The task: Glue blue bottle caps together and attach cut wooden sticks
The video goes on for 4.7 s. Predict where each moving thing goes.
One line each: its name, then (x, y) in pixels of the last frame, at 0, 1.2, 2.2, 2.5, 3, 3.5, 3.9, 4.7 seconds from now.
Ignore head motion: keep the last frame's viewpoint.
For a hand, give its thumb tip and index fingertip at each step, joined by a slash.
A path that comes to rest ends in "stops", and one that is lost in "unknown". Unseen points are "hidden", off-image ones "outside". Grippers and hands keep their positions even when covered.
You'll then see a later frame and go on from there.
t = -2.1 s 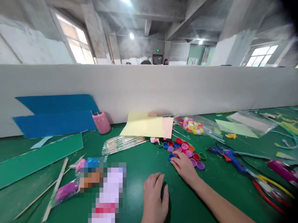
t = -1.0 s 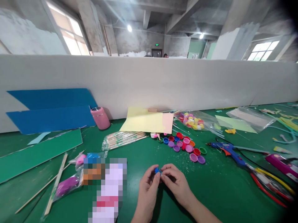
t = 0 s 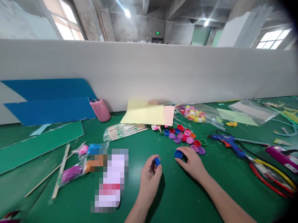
blue bottle cap: (157, 162) (158, 159) (158, 160) (159, 159) (159, 159) (159, 158) (165, 163) (169, 167)
blue bottle cap: (179, 155) (178, 161) stops
blue hot glue gun: (229, 141) (229, 141) (235, 130) (237, 126) (273, 59) (188, 140) (176, 144) (177, 146)
left hand: (161, 164)/(160, 157) (161, 162)/(159, 153) (163, 162)/(159, 157) (163, 162)/(159, 156) (163, 162)/(158, 155) (162, 162)/(158, 155) (168, 168)/(167, 159) (171, 172)/(171, 162)
right hand: (178, 158)/(177, 150) (235, 149)/(236, 143) (235, 137)/(233, 135) (236, 137)/(233, 131) (260, 80)/(259, 72) (189, 150)/(186, 144) (173, 157)/(174, 149) (174, 158)/(174, 156)

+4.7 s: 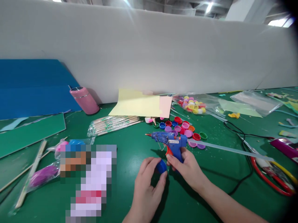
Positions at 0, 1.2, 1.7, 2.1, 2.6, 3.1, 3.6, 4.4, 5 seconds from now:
blue bottle cap: (162, 167) (161, 166) (161, 167) (156, 164) (149, 158) (150, 159) (150, 159) (151, 159) (152, 161)
blue hot glue gun: (171, 142) (169, 144) (169, 146) (178, 138) (194, 146) (189, 161) (188, 161) (190, 162) (190, 159)
left hand: (164, 173)/(164, 161) (163, 172)/(167, 161) (164, 174)/(165, 161) (157, 165)/(159, 158) (147, 158)/(149, 152) (149, 160)/(149, 153) stops
right hand: (167, 156)/(168, 154) (166, 162)/(168, 160) (168, 161)/(165, 157) (173, 152)/(173, 153) (195, 158)/(188, 157) (193, 175)/(186, 180) (191, 174)/(185, 179) (191, 176)/(186, 182) (192, 173)/(187, 178)

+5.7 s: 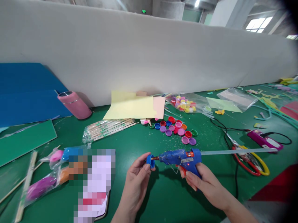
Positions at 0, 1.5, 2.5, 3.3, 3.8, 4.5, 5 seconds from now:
blue hot glue gun: (184, 159) (183, 157) (184, 158) (184, 160) (184, 163) (185, 166) (185, 165)
right hand: (186, 172)/(182, 176) (185, 170)/(182, 174) (186, 170)/(183, 174) (187, 172)/(186, 179) (187, 175)/(184, 179) (188, 180)/(185, 185) (188, 178)/(185, 183)

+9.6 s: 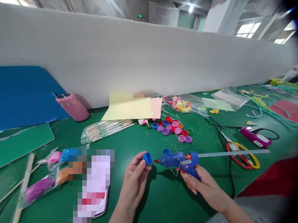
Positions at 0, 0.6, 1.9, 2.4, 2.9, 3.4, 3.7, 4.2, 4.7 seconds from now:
blue bottle cap: (147, 159) (146, 158) (149, 159) (149, 159) (152, 161) (150, 160) (152, 160) (155, 161) (155, 161)
blue bottle cap: (167, 152) (167, 152) (167, 153) (167, 153) (160, 161) (159, 158) stops
blue hot glue gun: (183, 162) (205, 129) (201, 129) stops
left hand: (145, 160)/(146, 153) (145, 159)/(145, 152) (147, 160)/(146, 153) (147, 160)/(147, 154) (151, 163)/(150, 155) (148, 162)/(148, 155) (153, 163)/(151, 156) (156, 166)/(154, 157) (156, 167)/(155, 157)
right hand: (185, 174)/(183, 180) (204, 133)/(203, 138) (166, 157)/(165, 149) (166, 158)/(164, 149) (160, 171)/(156, 158) (158, 169)/(158, 154) (160, 170)/(156, 155) (160, 170)/(157, 159) (160, 170)/(156, 158)

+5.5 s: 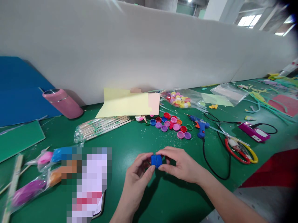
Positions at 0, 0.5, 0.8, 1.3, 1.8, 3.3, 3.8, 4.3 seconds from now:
blue bottle cap: (154, 160) (154, 161) (154, 160) (149, 158) (150, 158) (148, 158) (155, 160) (154, 158)
blue bottle cap: (159, 160) (159, 161) (159, 160) (154, 156) (154, 158) (152, 157) (158, 158) (158, 157)
left hand: (156, 166)/(154, 155) (155, 166)/(155, 155) (154, 166)/(155, 155) (149, 159)/(147, 154) (149, 159)/(148, 154) (147, 159)/(147, 155) (156, 167)/(154, 156) (155, 165)/(152, 154)
right hand: (160, 169)/(155, 159) (159, 170)/(154, 158) (160, 169)/(154, 157) (158, 159)/(151, 148) (156, 165)/(150, 151) (158, 156)/(151, 148) (160, 161)/(153, 152) (160, 164)/(155, 150)

